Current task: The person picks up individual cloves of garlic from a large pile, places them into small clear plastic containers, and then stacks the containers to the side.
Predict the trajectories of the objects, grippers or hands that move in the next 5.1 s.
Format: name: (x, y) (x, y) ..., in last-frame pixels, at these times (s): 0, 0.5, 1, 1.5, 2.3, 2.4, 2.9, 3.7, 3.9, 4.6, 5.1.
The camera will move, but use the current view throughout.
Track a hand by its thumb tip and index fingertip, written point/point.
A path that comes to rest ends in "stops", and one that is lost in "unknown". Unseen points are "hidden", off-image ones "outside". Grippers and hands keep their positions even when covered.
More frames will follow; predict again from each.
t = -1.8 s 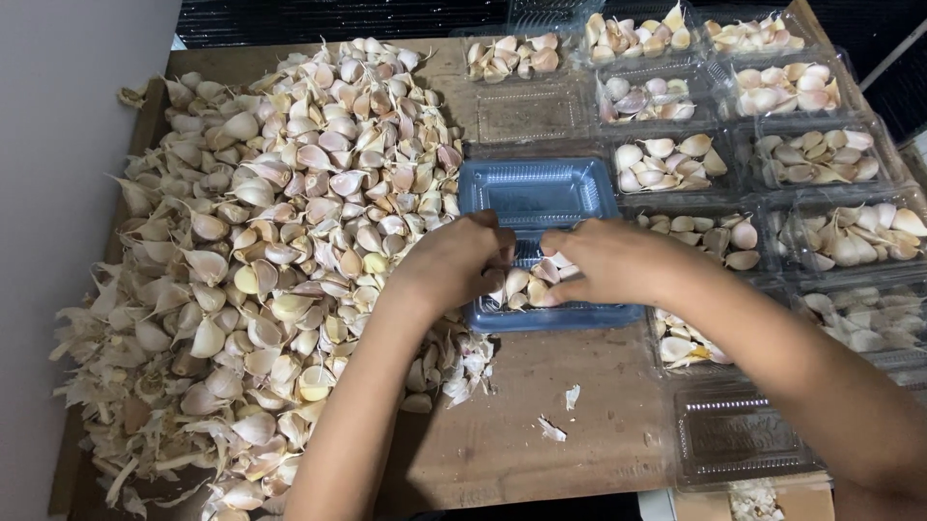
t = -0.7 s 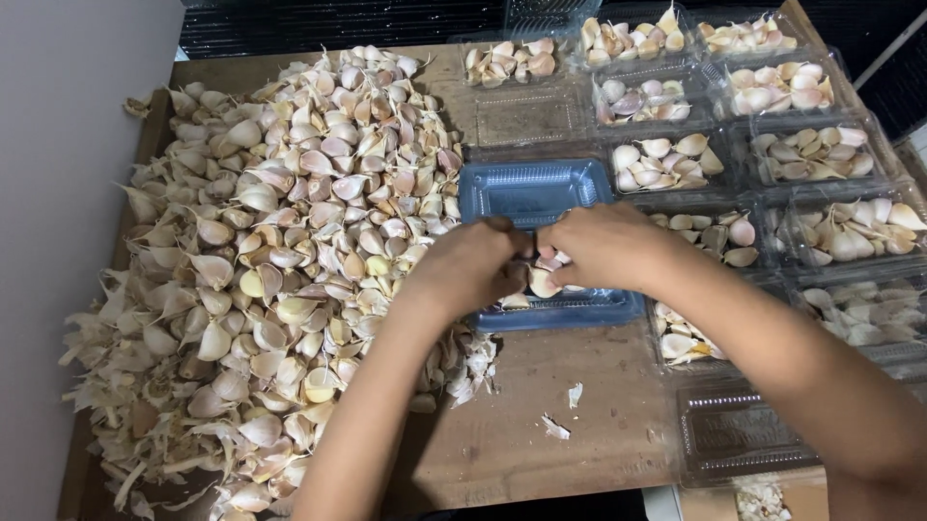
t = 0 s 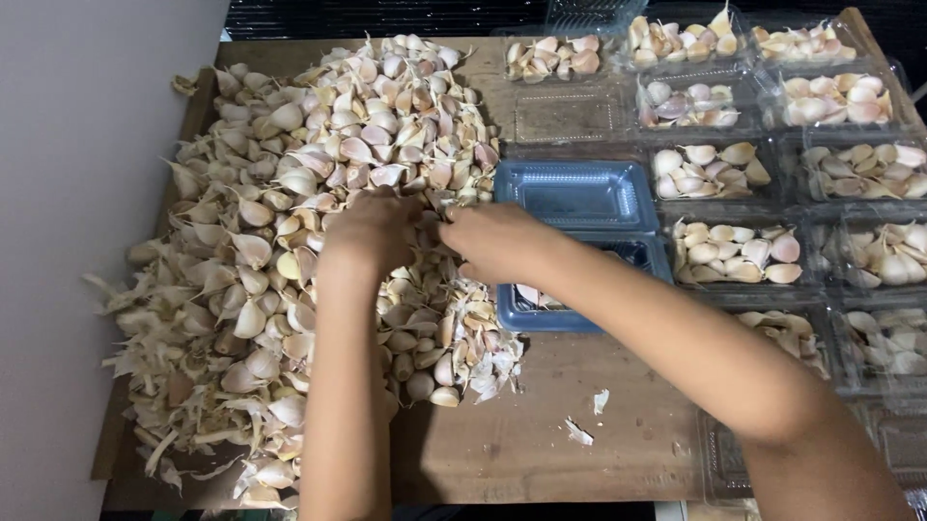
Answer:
pale pointed garlic clove: hidden hidden (463, 224) (476, 211) (477, 204) (480, 209) (458, 207) hidden hidden hidden hidden
plump white garlic clove: hidden hidden hidden hidden (444, 221) (438, 223) hidden hidden hidden (430, 196) (431, 204)
left hand: (409, 257)/(422, 219) (418, 258)/(417, 228) (434, 257)/(428, 240) (438, 232)/(446, 225) (434, 231)/(439, 235) (425, 219)/(437, 231) (426, 198)/(416, 238) (456, 214)/(439, 207) (447, 213)/(433, 206) (435, 228)/(434, 205) (426, 244)/(420, 223)
right hand: (468, 274)/(458, 249) (467, 264)/(466, 245) (469, 227)/(444, 234) (466, 226)/(452, 220) (472, 219)/(449, 209) (477, 226)/(453, 213) (450, 215)/(436, 196) (433, 180)/(432, 160) (436, 180)/(431, 156) (459, 165)/(451, 154) (430, 218)/(418, 215)

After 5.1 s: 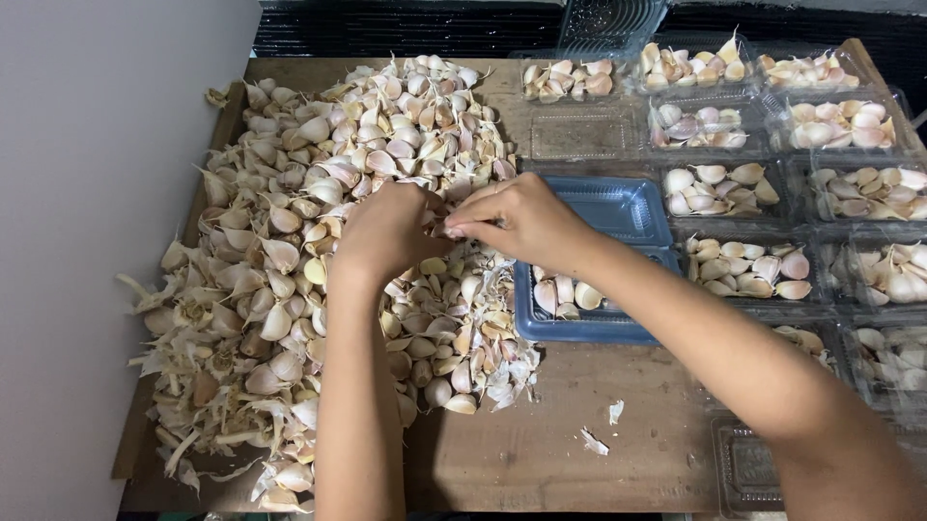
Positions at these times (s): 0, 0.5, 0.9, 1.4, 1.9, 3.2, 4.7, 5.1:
plump white garlic clove: (454, 215) (454, 222) (456, 217) (451, 209) (434, 168) (458, 226) (613, 297) (610, 305)
left hand: (447, 253)/(441, 233) (451, 248)/(451, 230) (469, 242)/(465, 223) (462, 235)/(467, 199) (442, 178)/(453, 162) (456, 258)/(468, 195) (597, 299)/(629, 269) (602, 319)/(633, 291)
right hand: (455, 228)/(444, 225) (462, 212)/(460, 221) (475, 201)/(464, 216) (487, 192)/(468, 199) (493, 199)/(473, 203) (464, 210)/(452, 206) (630, 296)/(628, 289) (648, 299)/(643, 309)

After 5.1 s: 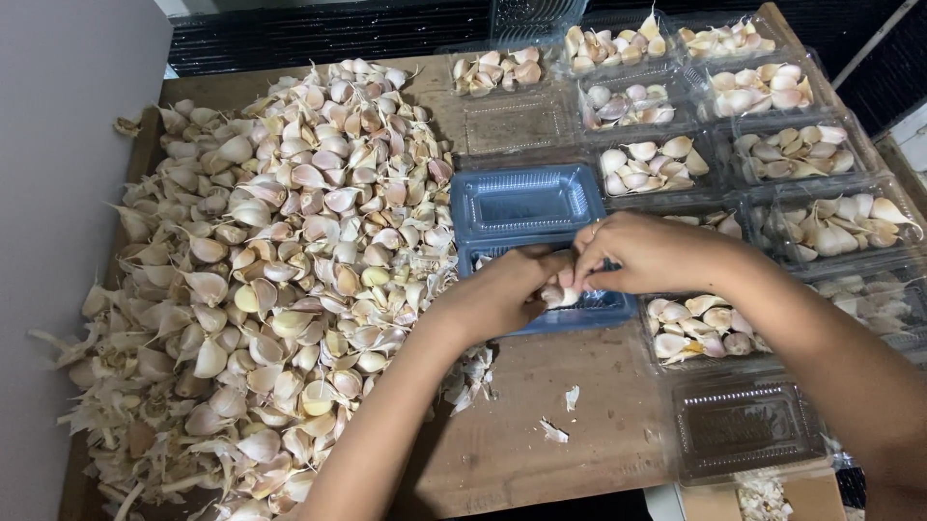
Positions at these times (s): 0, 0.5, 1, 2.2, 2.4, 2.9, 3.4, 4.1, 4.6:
plump white garlic clove: (552, 295) (530, 302) stops
left hand: (541, 311)/(569, 279) (523, 299)/(541, 277) (498, 311)/(508, 269) (387, 268)/(400, 221) (363, 275)/(376, 241) (356, 280)/(372, 259) (353, 278)/(374, 258) (352, 275)/(369, 258) (361, 275)/(378, 260)
right hand: (581, 286)/(578, 297) (574, 296)/(560, 266) (577, 301)/(557, 250) (490, 267)/(473, 247) (434, 310)/(416, 294) (417, 257)/(406, 256) (430, 300)/(429, 306) (408, 244)/(391, 252) (429, 292)/(424, 291)

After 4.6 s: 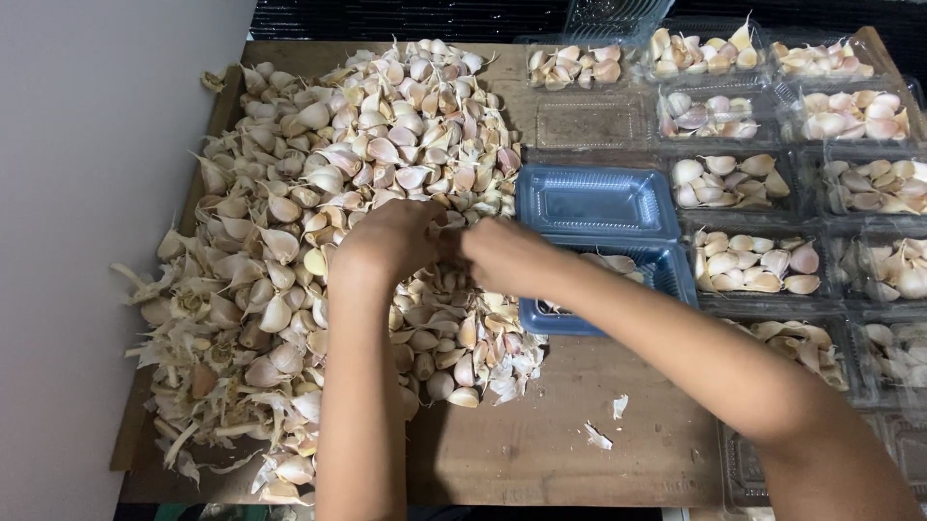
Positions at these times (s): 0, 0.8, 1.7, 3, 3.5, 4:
small pale garlic clove: hidden (457, 215) (440, 216) (455, 194) (461, 202) (450, 209)
left hand: (429, 253)/(444, 241) (454, 233)/(447, 214) (435, 216)/(417, 239) (450, 221)/(446, 220) (466, 221)/(458, 220) (452, 229)/(448, 225)
right hand: (491, 279)/(484, 278) (467, 241)/(447, 193) (440, 241)/(429, 229) (467, 186)/(452, 181) (464, 189)/(455, 184) (457, 199)/(455, 197)

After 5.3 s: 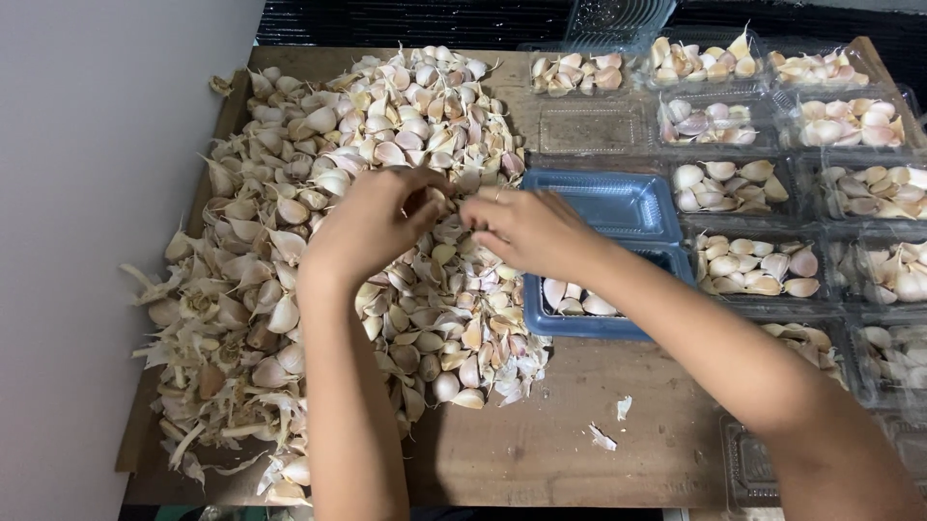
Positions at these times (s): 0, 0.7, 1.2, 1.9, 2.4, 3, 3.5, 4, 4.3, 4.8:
small pale garlic clove: (436, 200) (556, 227) (659, 274) (655, 276) hidden hidden hidden hidden hidden hidden
left hand: (437, 222)/(451, 203) (553, 251)/(563, 196) (645, 309)/(652, 233) (650, 302)/(634, 263) (451, 228)/(461, 198) (444, 233)/(456, 198) (473, 232)/(468, 197) (416, 220)/(415, 219) (438, 231)/(428, 229) (452, 213)/(435, 212)
right hand: (480, 235)/(471, 230) (564, 235)/(547, 212) (659, 276)/(656, 273) (655, 255)/(659, 258) (520, 233)/(502, 214) (502, 226)/(475, 212) (490, 218)/(467, 190) (480, 255)/(469, 230) (485, 245)/(475, 224) (482, 232)/(470, 229)

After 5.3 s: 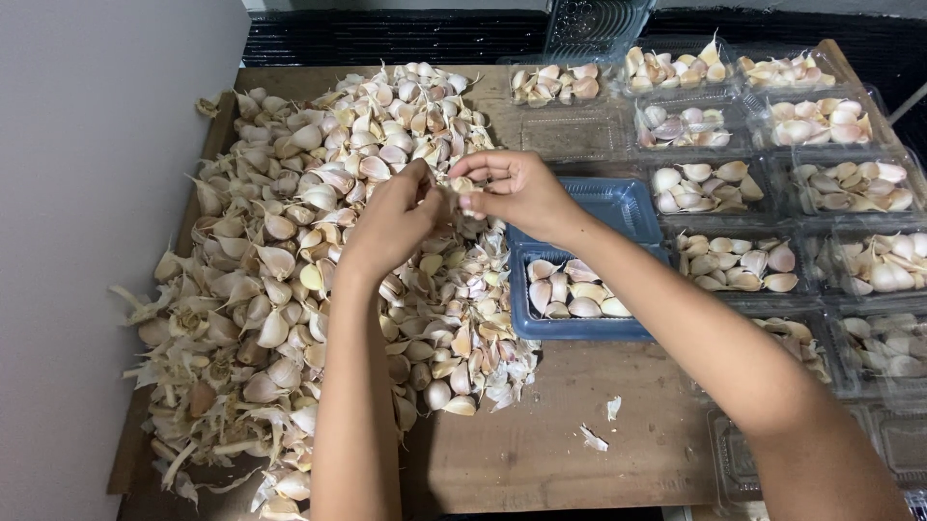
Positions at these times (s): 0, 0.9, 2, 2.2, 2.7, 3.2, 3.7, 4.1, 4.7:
white garlic clove: hidden (448, 187) (616, 272) (616, 273) (620, 266) hidden hidden hidden hidden
slender garlic clove: (468, 195) hidden (649, 286) (650, 288) (655, 302) (661, 262) (666, 282) (667, 300) (658, 291)
left hand: (444, 207)/(439, 212) (448, 212)/(449, 189) (613, 285)/(633, 255) (616, 289)/(633, 251) (622, 281)/(628, 254) (648, 294)/(642, 264) (647, 310)/(636, 296) (647, 304)/(643, 291) (642, 304)/(632, 293)
right hand: (461, 202)/(450, 174) (456, 198)/(446, 167) (654, 296)/(654, 288) (656, 304)/(654, 294) (656, 309)/(661, 303) (672, 258)/(656, 229) (670, 289)/(667, 277) (666, 292)/(661, 283) (660, 298)/(656, 281)

